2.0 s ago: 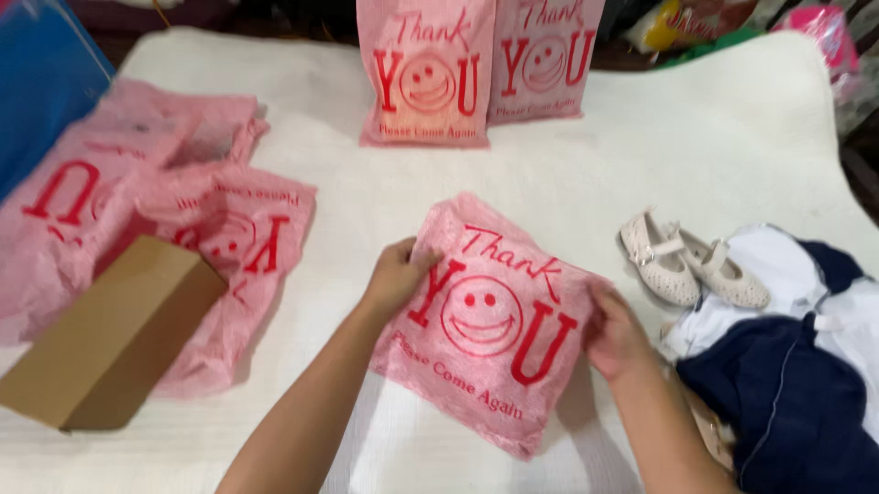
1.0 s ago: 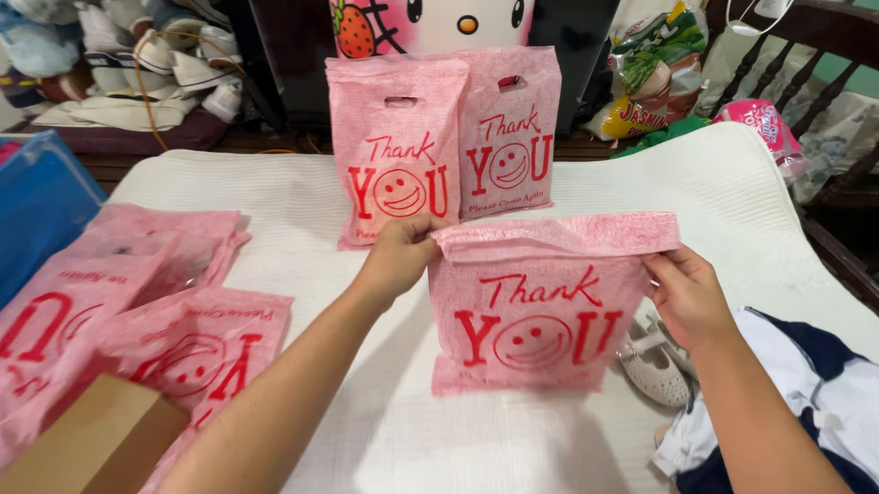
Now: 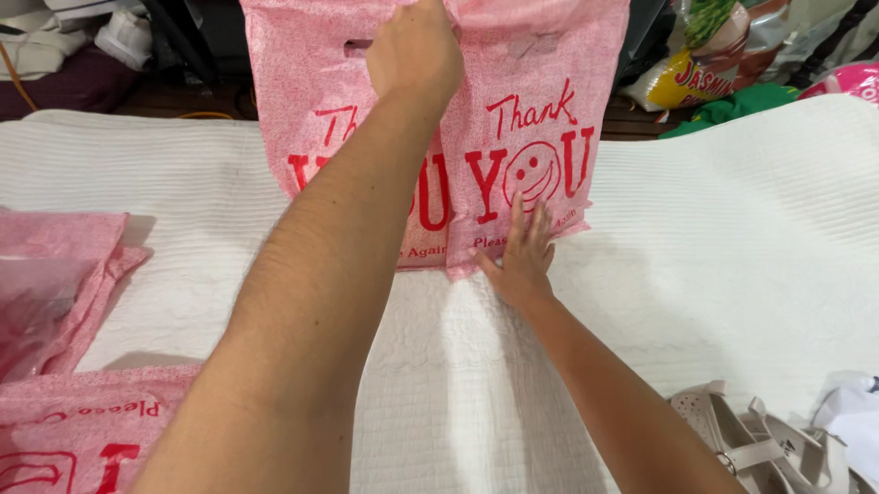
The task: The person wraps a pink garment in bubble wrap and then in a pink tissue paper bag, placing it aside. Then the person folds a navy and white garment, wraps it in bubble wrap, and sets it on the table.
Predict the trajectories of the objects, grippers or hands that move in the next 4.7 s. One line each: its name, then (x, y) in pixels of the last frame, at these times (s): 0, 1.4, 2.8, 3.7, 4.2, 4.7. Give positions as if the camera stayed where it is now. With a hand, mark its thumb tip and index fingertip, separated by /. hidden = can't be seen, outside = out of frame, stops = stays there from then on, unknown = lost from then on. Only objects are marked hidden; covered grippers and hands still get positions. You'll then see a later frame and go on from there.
filled pink Thank You bag: (529, 144) (525, 190) stops
navy and white garment: (852, 425) outside outside outside outside outside
left hand: (448, 33)/(439, 33) outside outside outside/(329, 489) outside outside
right hand: (468, 253)/(522, 193) outside outside outside outside outside

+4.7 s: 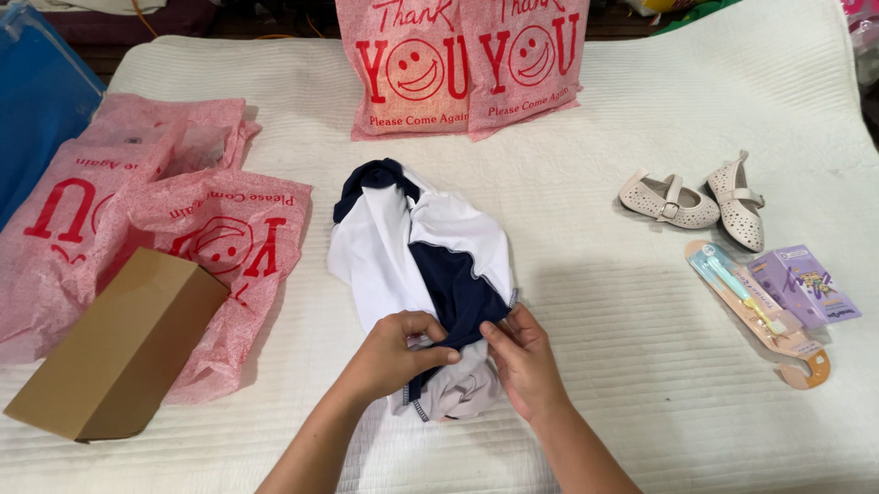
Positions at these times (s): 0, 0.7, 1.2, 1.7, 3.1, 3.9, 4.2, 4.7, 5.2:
navy and white garment: (419, 274) (430, 291) (431, 310) (452, 338) (498, 358) (480, 345) (512, 337) (472, 290) (422, 286)
left hand: (455, 356)/(439, 350) (432, 335)/(435, 335) (453, 364)/(444, 333) (423, 310)/(442, 295) (441, 352)/(434, 306) (432, 337)/(453, 321) (453, 374)/(402, 302) (350, 254)/(364, 239) (375, 284)/(403, 270)
right hand: (480, 326)/(484, 305) (486, 365)/(502, 322) (496, 306)/(488, 287) (501, 313)/(506, 278) (542, 331)/(506, 309) (542, 317)/(495, 310) (596, 277)/(529, 278) (566, 293)/(553, 276) (512, 334)/(459, 326)

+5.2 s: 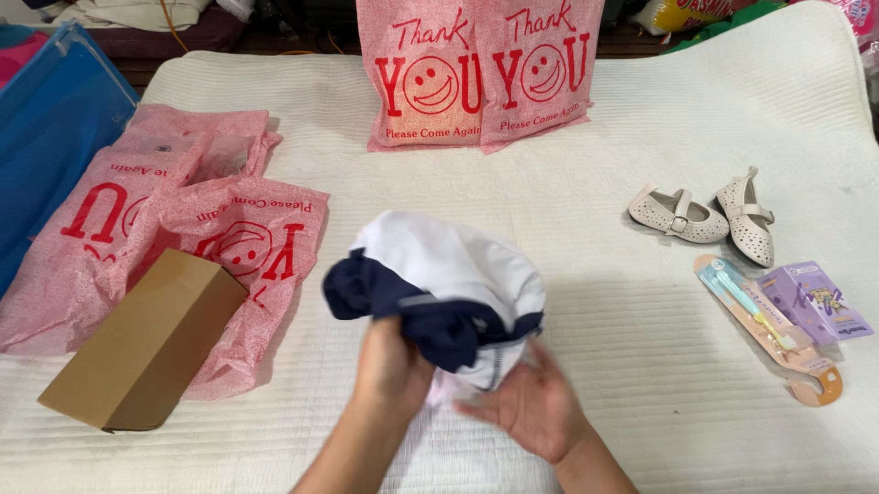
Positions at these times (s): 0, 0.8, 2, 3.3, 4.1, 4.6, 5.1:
navy and white garment: (439, 295) (451, 324) (448, 319) (450, 317) (562, 294) (511, 296) (515, 330)
left hand: (393, 292)/(420, 279) (514, 345)/(508, 313) (577, 306)/(566, 251) (516, 426)/(511, 340) (519, 170)/(505, 131) (472, 404)/(493, 360) (464, 305)/(476, 270)
right hand: (527, 344)/(475, 335) (637, 326)/(566, 301) (715, 424)/(698, 408) (549, 434)/(555, 379) (725, 328)/(740, 293) (627, 356)/(630, 348) (678, 368)/(690, 349)

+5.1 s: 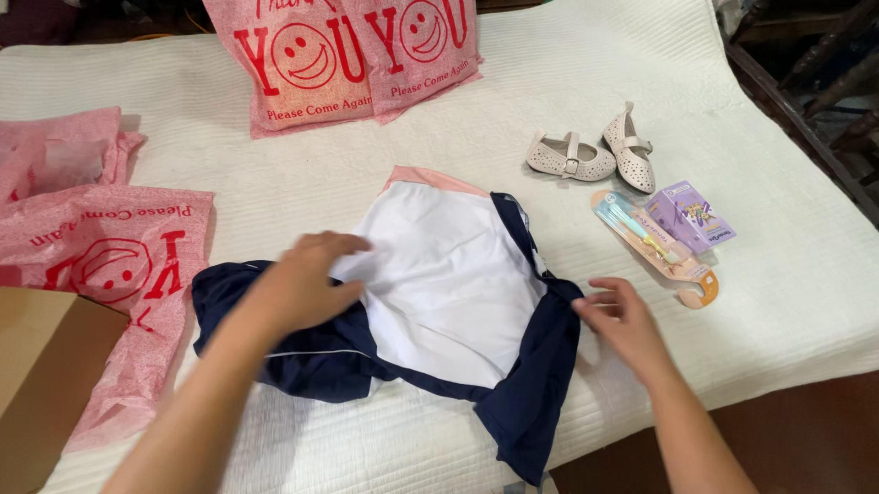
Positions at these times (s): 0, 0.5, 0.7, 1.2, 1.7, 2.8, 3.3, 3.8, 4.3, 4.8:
navy and white garment: (419, 302) (413, 325) (412, 322) (455, 296) (467, 302) (461, 280) (475, 273) (462, 278) (439, 289) (397, 297)
left hand: (356, 287)/(364, 249) (478, 259)/(510, 237) (464, 257)/(465, 253) (525, 172)/(504, 163) (259, 292)/(240, 300) (309, 339)/(279, 324) (261, 300)/(254, 282) (227, 243)/(197, 216) (259, 281)/(252, 278) (67, 349)/(24, 338)
right hand: (576, 306)/(586, 287) (545, 335)/(539, 325) (546, 367)/(544, 343) (604, 282)/(605, 289) (561, 340)/(564, 316) (430, 341)/(421, 318) (514, 305)/(508, 279) (489, 327)/(480, 304) (451, 360)/(439, 320) (541, 382)/(526, 343)

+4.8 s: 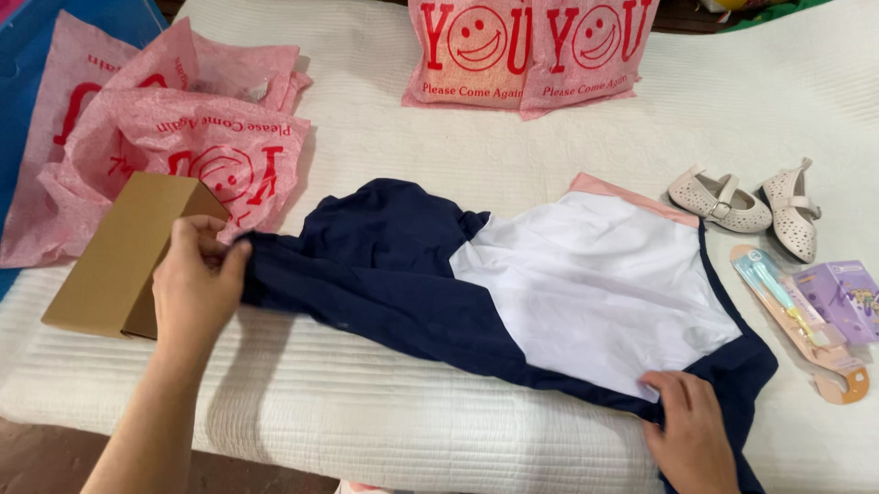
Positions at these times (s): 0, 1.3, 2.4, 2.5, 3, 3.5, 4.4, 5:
navy and white garment: (515, 288) (594, 49) (518, 235) (508, 257) (484, 273) (484, 273) (481, 268) (487, 280)
cream baby shoe: (718, 202) (718, 202) (718, 202) (718, 202) (718, 202) (726, 204) (805, 195) (805, 195)
toothbrush pack: (795, 318) (795, 318) (795, 318) (795, 318) (815, 288) (865, 289) stops
small purple box: (841, 302) (841, 302) (841, 302) (841, 302) (876, 301) outside stops
left hand: (246, 245)/(218, 226) outside (270, 308)/(292, 294) (252, 316)/(274, 298) (603, 323)/(607, 276) (635, 303)/(634, 261) (617, 224)/(617, 181) (622, 286)/(631, 249)
right hand: (647, 420)/(646, 375) outside (787, 386)/(760, 371) (783, 422)/(758, 413) (812, 338)/(809, 298) (737, 241)/(755, 196) (664, 273)/(687, 237) (623, 330)/(644, 278)

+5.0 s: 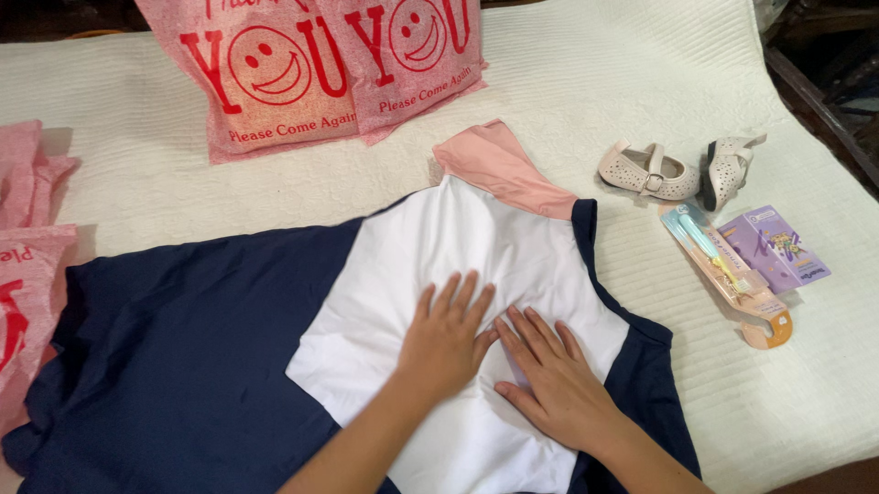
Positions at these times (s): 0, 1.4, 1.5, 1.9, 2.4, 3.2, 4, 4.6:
navy and white garment: (357, 357) (355, 334) (353, 340) (347, 349) (387, 354) (393, 337) (383, 327) (387, 340)
left hand: (490, 329)/(489, 285) (225, 230)/(222, 226) (251, 232)/(237, 200) (433, 365)/(410, 303) (249, 401)/(196, 361) (143, 290)/(122, 262) (317, 292)/(282, 255) (311, 440)/(273, 379)
right hand: (500, 386)/(502, 323) (574, 186)/(587, 184) (564, 190)/(588, 176) (583, 327)/(638, 280) (638, 324)/(656, 316) (402, 274)/(411, 230) (321, 295)/(312, 245) (320, 409)/(316, 342)

